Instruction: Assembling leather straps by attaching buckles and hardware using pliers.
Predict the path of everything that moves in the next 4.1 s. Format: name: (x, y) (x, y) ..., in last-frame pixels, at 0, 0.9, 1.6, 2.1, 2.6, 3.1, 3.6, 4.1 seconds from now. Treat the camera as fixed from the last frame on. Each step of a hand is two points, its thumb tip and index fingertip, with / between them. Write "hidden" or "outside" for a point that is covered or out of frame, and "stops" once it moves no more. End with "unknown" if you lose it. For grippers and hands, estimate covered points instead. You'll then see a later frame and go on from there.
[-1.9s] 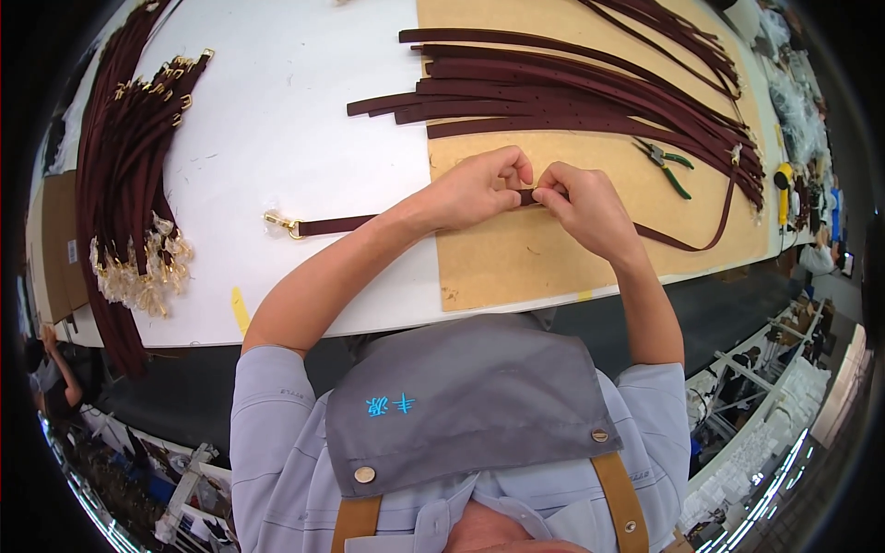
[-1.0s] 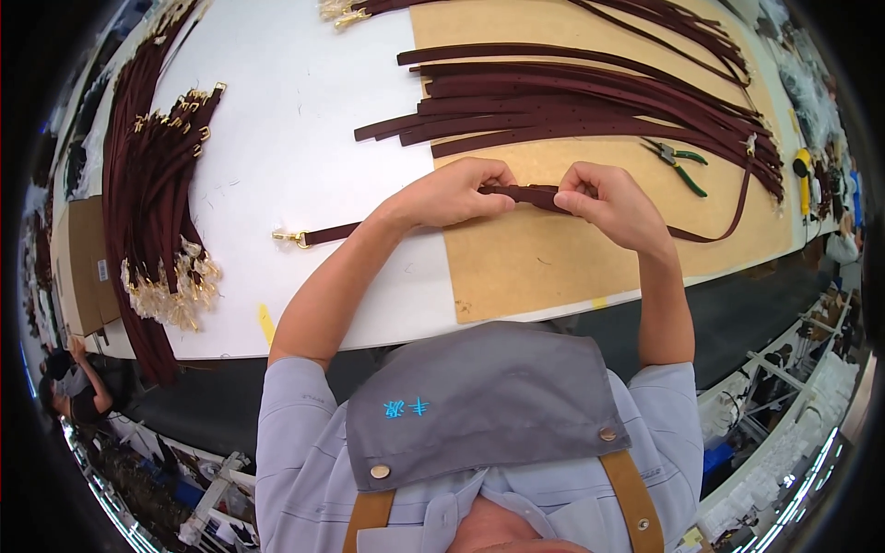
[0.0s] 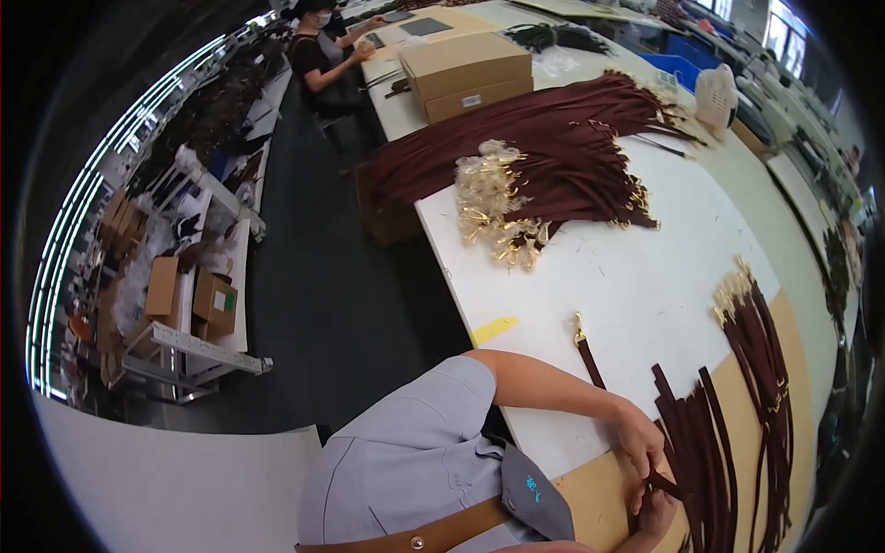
burgundy leather strap with gold buckle and clasps: (655, 480) (666, 473) (672, 505) (668, 521) (665, 522) (634, 518) (668, 511) (666, 499)
green-handled pliers: (687, 548) (687, 548) (687, 548) (687, 548) (676, 549) outside (696, 515) (665, 485)
left hand: (640, 477)/(637, 473) (646, 455)/(652, 437) (651, 434)/(651, 434) (649, 466)/(640, 462) (638, 456)/(634, 447) (619, 440)/(619, 445) (644, 446)/(645, 450) (643, 446)/(647, 456)
right hand: (657, 484)/(651, 480) (670, 473)/(665, 476) (674, 512)/(668, 515) (667, 524)/(660, 528) outside outside (675, 526)/(691, 509) (680, 512)/(705, 487)

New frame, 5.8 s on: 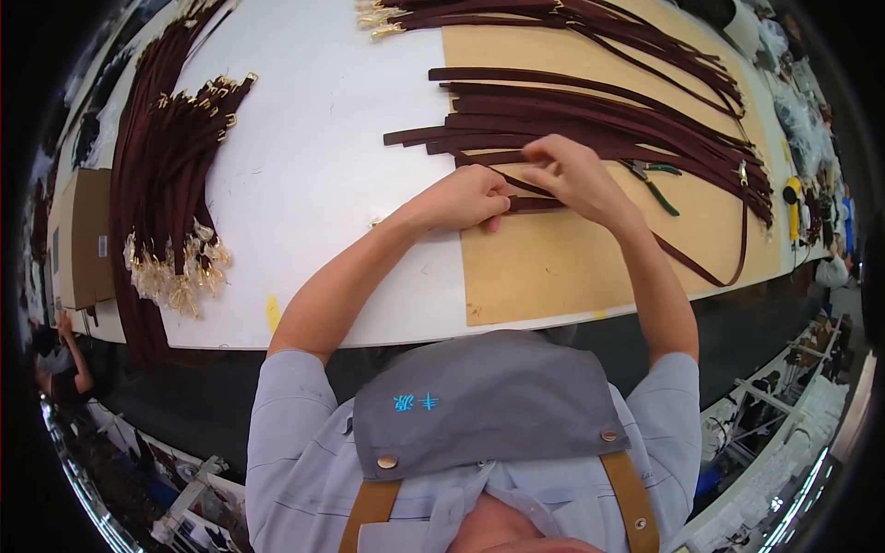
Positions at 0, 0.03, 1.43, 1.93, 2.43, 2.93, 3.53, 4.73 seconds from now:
burgundy leather strap with gold buckle and clasps: (556, 203) (542, 206) (544, 212) (543, 218) (576, 249) (555, 206) (556, 201) (520, 162)
left hand: (505, 205)/(499, 214) (505, 204)/(498, 212) (509, 212)/(508, 223) (509, 214)/(509, 222) (511, 221)/(508, 225) (485, 197)/(486, 182) (463, 188)/(457, 172) (328, 204)/(323, 191)
right hand: (536, 175)/(536, 156) (514, 176)/(512, 161) (556, 211)/(555, 206) (555, 214)/(553, 212) (532, 215)/(536, 217) (556, 222)/(561, 208) (557, 216)/(558, 203) (666, 213)/(665, 206)

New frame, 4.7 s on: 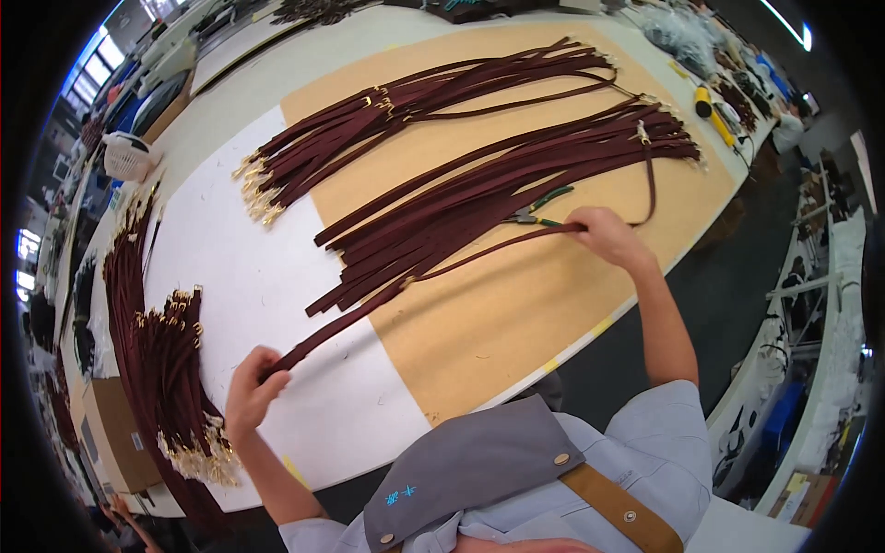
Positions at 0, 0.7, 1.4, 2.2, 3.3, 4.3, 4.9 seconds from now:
burgundy leather strap with gold buckle and clasps: (407, 282) (421, 132) (428, 130) (412, 124) stops
long burgundy leather strap with holes: hidden hidden (489, 174) (484, 152) (511, 148) (510, 212) (510, 243)
left hand: (287, 378)/(280, 369) (300, 180)/(297, 178) (311, 190)/(278, 168) (347, 231)/(339, 227) (382, 196)/(377, 197) (356, 309)/(350, 291) (368, 332)/(379, 336)
right hand: (574, 232)/(571, 226) (662, 72)/(658, 50) (537, 92)/(558, 74) (484, 153)/(485, 145) (449, 171)/(452, 165) (478, 233)/(484, 227) (459, 276)/(470, 279)

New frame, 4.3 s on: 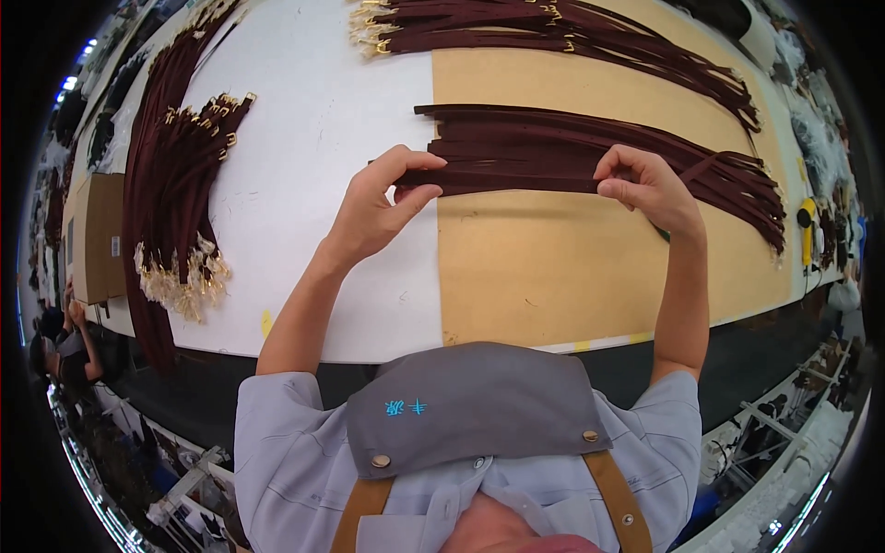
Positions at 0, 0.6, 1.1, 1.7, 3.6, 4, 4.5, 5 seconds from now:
long burgundy leather strap with holes: (608, 181) (589, 208) (585, 205) (603, 217) (627, 218) (630, 156) (656, 171) (651, 165)
short burgundy strap with buckle and clasp: hidden hidden hidden hidden (381, 205) (421, 208) (449, 214) (466, 211)
left hand: (433, 192)/(437, 169) (427, 221)/(436, 231) (415, 212)/(428, 212) (195, 144)/(189, 133) (509, 201)/(518, 175) (563, 181)/(542, 165) (596, 193)/(577, 200) (623, 199)/(602, 207)
right hand: (599, 187)/(605, 185) (548, 215)/(556, 223) (535, 203)/(542, 216) (457, 204)/(468, 217) (522, 177)/(519, 191) (679, 136)/(637, 134) (732, 178)/(694, 175) (680, 205)/(675, 189)

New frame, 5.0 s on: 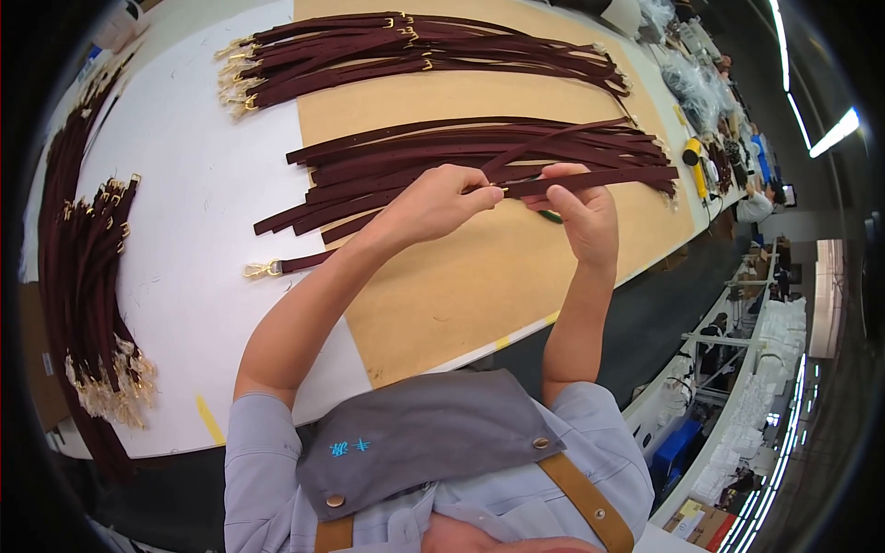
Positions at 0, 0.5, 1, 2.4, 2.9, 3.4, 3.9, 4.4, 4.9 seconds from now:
long burgundy leather strap with holes: (523, 155) (511, 153) (510, 157) (495, 202) (479, 218) (502, 197) (486, 202) (465, 267) (431, 188)
short burgundy strap with buckle and clasp: (353, 250) (351, 250) (346, 251) (279, 292) (298, 291) (296, 294) (301, 293) (314, 273) (283, 272)
left hand: (498, 196)/(481, 210) (493, 200)/(477, 212) (490, 202)/(471, 213) (407, 251)/(404, 243) (417, 255)/(419, 263) (410, 262)/(416, 272) (415, 258)/(421, 267) (425, 261)/(424, 263) (399, 232)/(405, 233)
right hand: (556, 185)/(547, 172) (545, 190)/(527, 182) (582, 179)/(542, 179) (365, 281)/(362, 245) (423, 237)/(426, 231) (440, 242)/(450, 237) (435, 245)/(445, 249) (434, 241)/(448, 243) (416, 209)/(415, 203)

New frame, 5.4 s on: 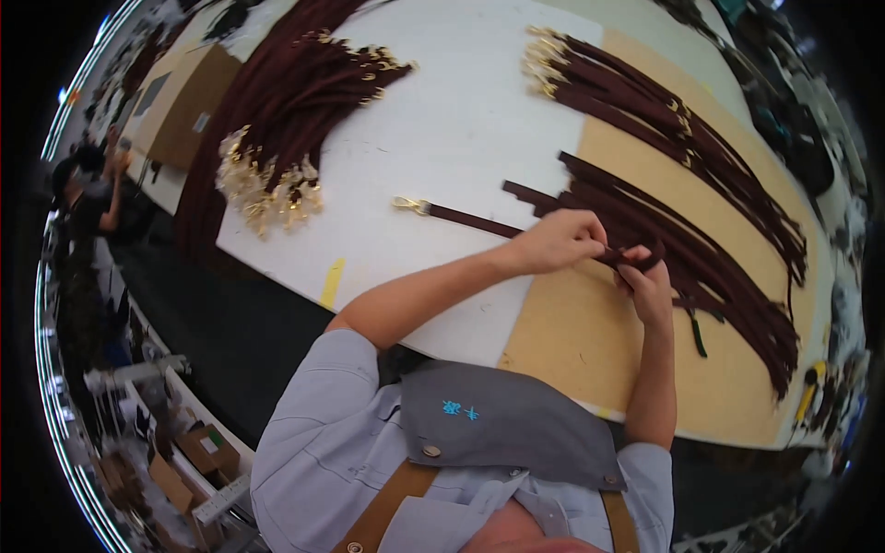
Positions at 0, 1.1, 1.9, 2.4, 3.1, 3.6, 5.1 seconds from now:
green-handled pliers: (694, 321) hidden (687, 334) (685, 346) (700, 365) (706, 328) (632, 283)
long burgundy leather strap with holes: (655, 257) (690, 325) (707, 321) (703, 293) (696, 329) (723, 346) (706, 335)
short burgundy strap with buckle and clasp: (509, 232) (589, 267) (591, 253) (598, 265) (602, 271) (604, 264) (590, 266)
left hand: (598, 249)/(594, 244) (590, 269)/(581, 264) (588, 251)/(602, 246) (594, 266)/(589, 273) (591, 272)/(583, 279) (591, 264)/(582, 273) (588, 266)/(591, 279)
right hand: (620, 262)/(622, 267) (688, 327)/(695, 319) (674, 376)/(686, 366) (686, 366)/(708, 332) (688, 359)/(696, 357) (690, 330)/(682, 326) (654, 297)/(661, 281)

